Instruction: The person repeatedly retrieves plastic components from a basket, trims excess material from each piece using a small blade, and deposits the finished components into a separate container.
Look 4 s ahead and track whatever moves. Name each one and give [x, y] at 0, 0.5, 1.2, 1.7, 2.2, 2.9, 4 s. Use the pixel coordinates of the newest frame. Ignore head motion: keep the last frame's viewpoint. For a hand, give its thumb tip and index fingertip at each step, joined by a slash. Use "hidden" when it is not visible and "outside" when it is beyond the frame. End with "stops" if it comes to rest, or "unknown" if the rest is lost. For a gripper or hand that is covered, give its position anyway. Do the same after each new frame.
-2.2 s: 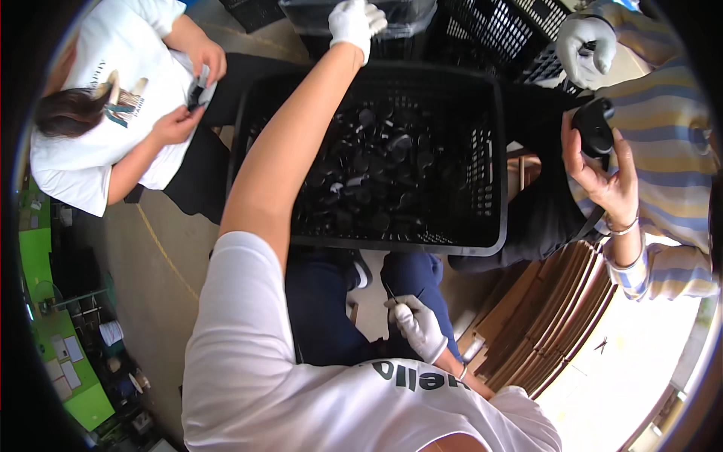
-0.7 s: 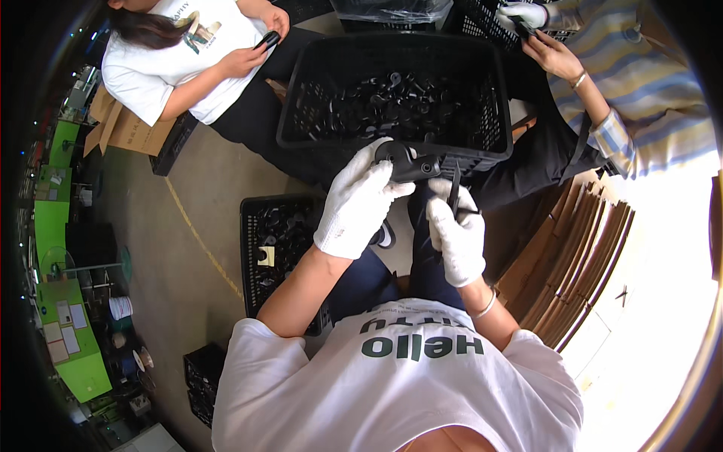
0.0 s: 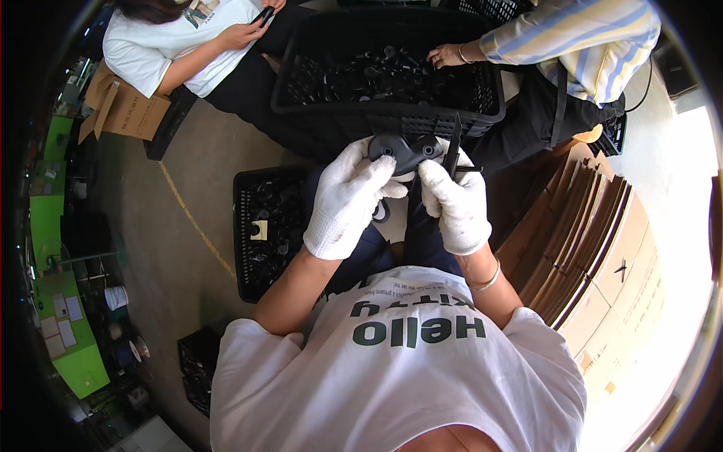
small trimming blade with thin black rod tool: [453, 149] [459, 148] [455, 158] [434, 149] [415, 159] [412, 161] [424, 153]
black plastic caster housing: [403, 153] [409, 158] [403, 163] [377, 143] [380, 148] [379, 154] [372, 141]
left hand: [388, 159]/[392, 141] [396, 174]/[390, 137] [390, 176]/[387, 137] [378, 149]/[379, 133] [385, 159]/[369, 124] [379, 163]/[372, 126] [359, 130]/[369, 118]
right hand: [425, 164]/[422, 147] [432, 157]/[428, 141] [423, 172]/[425, 144] [441, 156]/[426, 157] [425, 172]/[432, 158] [421, 174]/[429, 161] [435, 166]/[440, 156]

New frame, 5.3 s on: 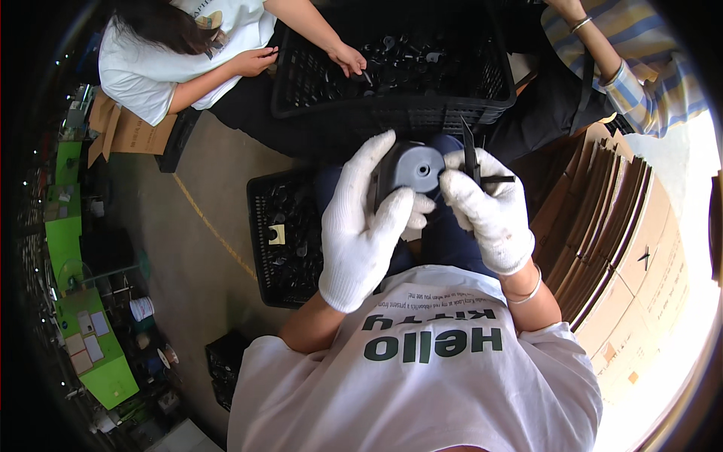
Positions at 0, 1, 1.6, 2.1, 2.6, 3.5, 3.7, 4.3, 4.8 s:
small trimming blade with thin black rod tool: [471, 158] [454, 168] [457, 158] [427, 189] [430, 165] [440, 149] [449, 114] [455, 132] [446, 148]
black plastic caster housing: [409, 173] [414, 183] [390, 123] [397, 45] hidden hidden hidden hidden hidden
black plastic caster housing: hidden hidden hidden hidden hidden [388, 72] [393, 92] [398, 142] [409, 146]
left hand: [402, 192]/[386, 139] [410, 202]/[406, 145] [394, 132]/[380, 100] [408, 44]/[405, 45] [411, 34]/[409, 37] [384, 72]/[390, 57] [384, 99]/[386, 68] [406, 155]/[388, 107] [410, 160]/[409, 130]
right hand: [446, 178]/[443, 167] [431, 185]/[425, 187] [437, 170]/[437, 175] [420, 192]/[423, 202] [421, 166]/[422, 177] [424, 149]/[420, 151] [424, 122]/[422, 110] [418, 143]/[419, 120] [411, 158]/[415, 129]

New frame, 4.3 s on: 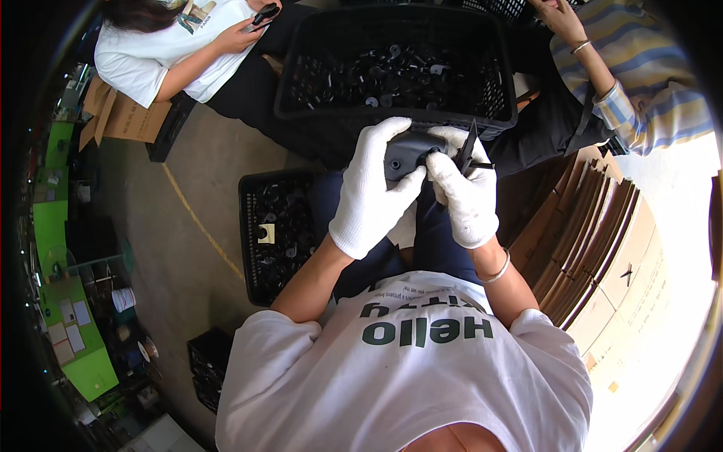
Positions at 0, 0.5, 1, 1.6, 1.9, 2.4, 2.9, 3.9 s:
small trimming blade with thin black rod tool: [467, 151] [457, 166] [477, 139] [474, 145] [471, 148] [442, 141] [440, 140] [436, 129]
black plastic caster housing: [411, 156] [421, 160] [429, 156] [421, 133] [396, 115] [404, 131] [408, 140] [390, 139]
left hand: [417, 169]/[406, 121] [421, 174]/[420, 144] [428, 170]/[426, 134] [435, 139]/[429, 105] [415, 132]/[397, 79] [390, 142]/[409, 93] [373, 122]/[423, 111] [380, 106]/[401, 156]
right hand: [431, 159]/[433, 136] [424, 174]/[429, 146] [447, 143]/[437, 142] [452, 144]/[443, 145] [469, 155]/[461, 155] [454, 160]/[463, 138] [457, 159]/[470, 141] [445, 143]/[464, 135]

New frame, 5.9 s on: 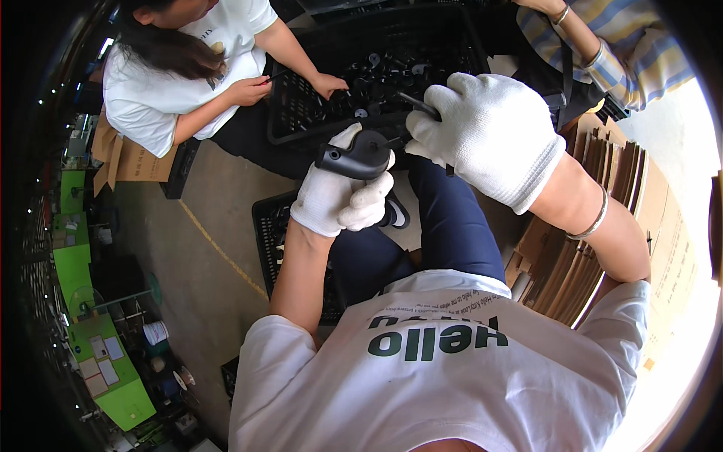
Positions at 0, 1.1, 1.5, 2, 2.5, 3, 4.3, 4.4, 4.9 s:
small trimming blade with thin black rod tool: [409, 136] [412, 143] [414, 150] [411, 151] [414, 145] [407, 153] [414, 146] [412, 149] [413, 179]
black plastic caster housing: [357, 156] [363, 157] [371, 161] [382, 162] [382, 160] [373, 161] [376, 151] [371, 155] [377, 184]
left hand: [354, 125]/[385, 162] [347, 120]/[389, 152] [354, 122]/[397, 153] [376, 134]/[391, 175] [369, 129]/[404, 171] [368, 130]/[395, 172] [405, 162]/[375, 125] [402, 165]/[360, 127] [398, 178]/[384, 180]
right hand: [439, 135]/[441, 122] [425, 136]/[445, 162] [433, 153]/[452, 149] [438, 162]/[444, 149] [433, 159]/[445, 144] [435, 164]/[444, 143] [437, 162]/[443, 139] [437, 163]/[437, 137] [432, 196]/[429, 157]

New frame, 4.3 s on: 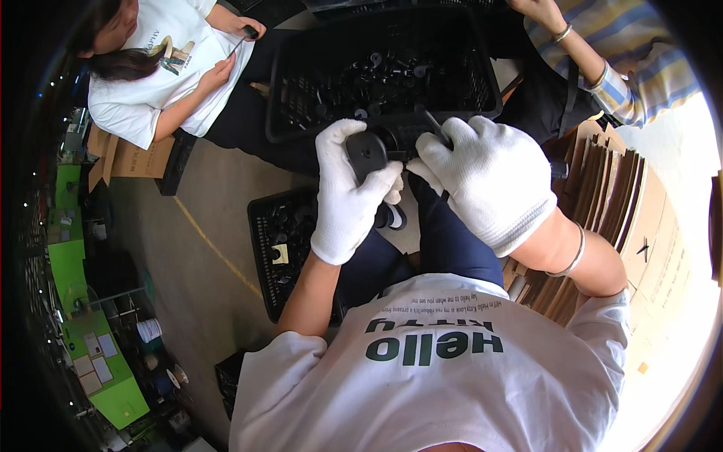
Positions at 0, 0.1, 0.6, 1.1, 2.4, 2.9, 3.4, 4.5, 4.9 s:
small trimming blade with thin black rod tool: [407, 154] [405, 157] [405, 190] [407, 200] [408, 191] [427, 189] [412, 188] [398, 210] [459, 131]
black plastic caster housing: [367, 157] [361, 162] [366, 195] [366, 206] [371, 206] [374, 121] hidden hidden hidden
black plastic caster housing: hidden hidden hidden hidden hidden hidden hidden [400, 79] [398, 101]
left hand: [397, 169]/[367, 130] [394, 173]/[350, 132] [388, 188]/[373, 191] [391, 197]/[341, 215] [397, 194]/[349, 196] [371, 108]/[374, 101] outside [401, 76]/[408, 66] [386, 113]/[380, 75]
right hand: [432, 171]/[438, 146] [431, 172]/[432, 146] [424, 208]/[422, 168] [427, 210]/[421, 172] [428, 205]/[425, 169] [435, 193]/[430, 194] [417, 183]/[411, 194] [399, 206]/[398, 207] [429, 142]/[431, 112]

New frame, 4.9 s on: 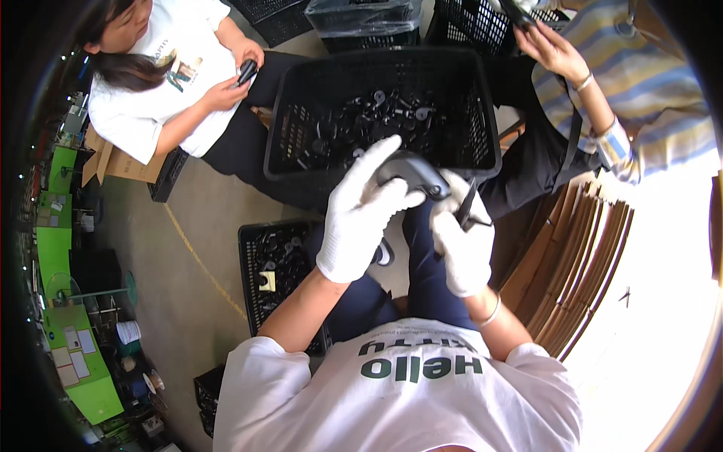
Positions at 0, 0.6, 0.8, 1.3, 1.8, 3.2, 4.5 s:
small trimming blade with thin black rod tool: [465, 205] [461, 242] [457, 239] [449, 226] [462, 220] [421, 230] [459, 219]
black plastic caster housing: [412, 173] [409, 237] [407, 239] [402, 235] [392, 240] hidden hidden
left hand: [401, 186]/[396, 141] [410, 261]/[389, 207] [401, 253]/[395, 208] [406, 244]/[400, 207] [371, 217]/[411, 222] [376, 138]/[368, 140] [393, 216]/[384, 171]
right hand: [437, 215]/[441, 182] [423, 251]/[431, 213] [418, 254]/[424, 216] [426, 235]/[415, 215] [442, 221]/[423, 223] [409, 227]/[402, 235] [422, 220]/[427, 194]

